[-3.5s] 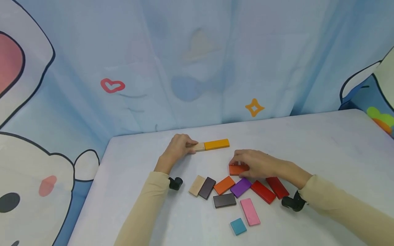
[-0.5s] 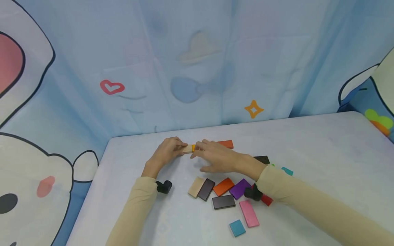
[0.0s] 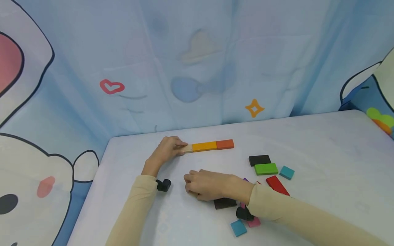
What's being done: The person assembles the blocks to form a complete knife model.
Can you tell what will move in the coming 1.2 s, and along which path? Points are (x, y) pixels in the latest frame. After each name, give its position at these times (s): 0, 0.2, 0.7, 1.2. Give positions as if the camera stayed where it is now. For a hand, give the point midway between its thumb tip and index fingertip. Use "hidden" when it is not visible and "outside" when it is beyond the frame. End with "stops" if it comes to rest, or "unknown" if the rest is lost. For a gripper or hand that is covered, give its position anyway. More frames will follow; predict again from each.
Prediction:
short natural wood block: (193, 193) (192, 195) (191, 199) (222, 166)
right hand: (204, 191) (203, 191) (202, 195) (231, 168)

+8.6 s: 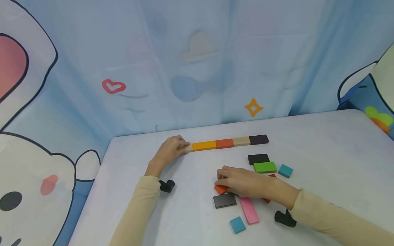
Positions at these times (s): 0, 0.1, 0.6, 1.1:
bright orange block: (223, 188) (223, 188) (228, 160) (229, 146)
right hand: (231, 187) (231, 187) (234, 161) (237, 147)

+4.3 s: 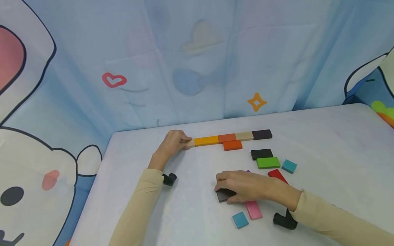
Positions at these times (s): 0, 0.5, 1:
black block: (227, 195) (216, 164) (215, 146)
right hand: (231, 196) (222, 167) (221, 148)

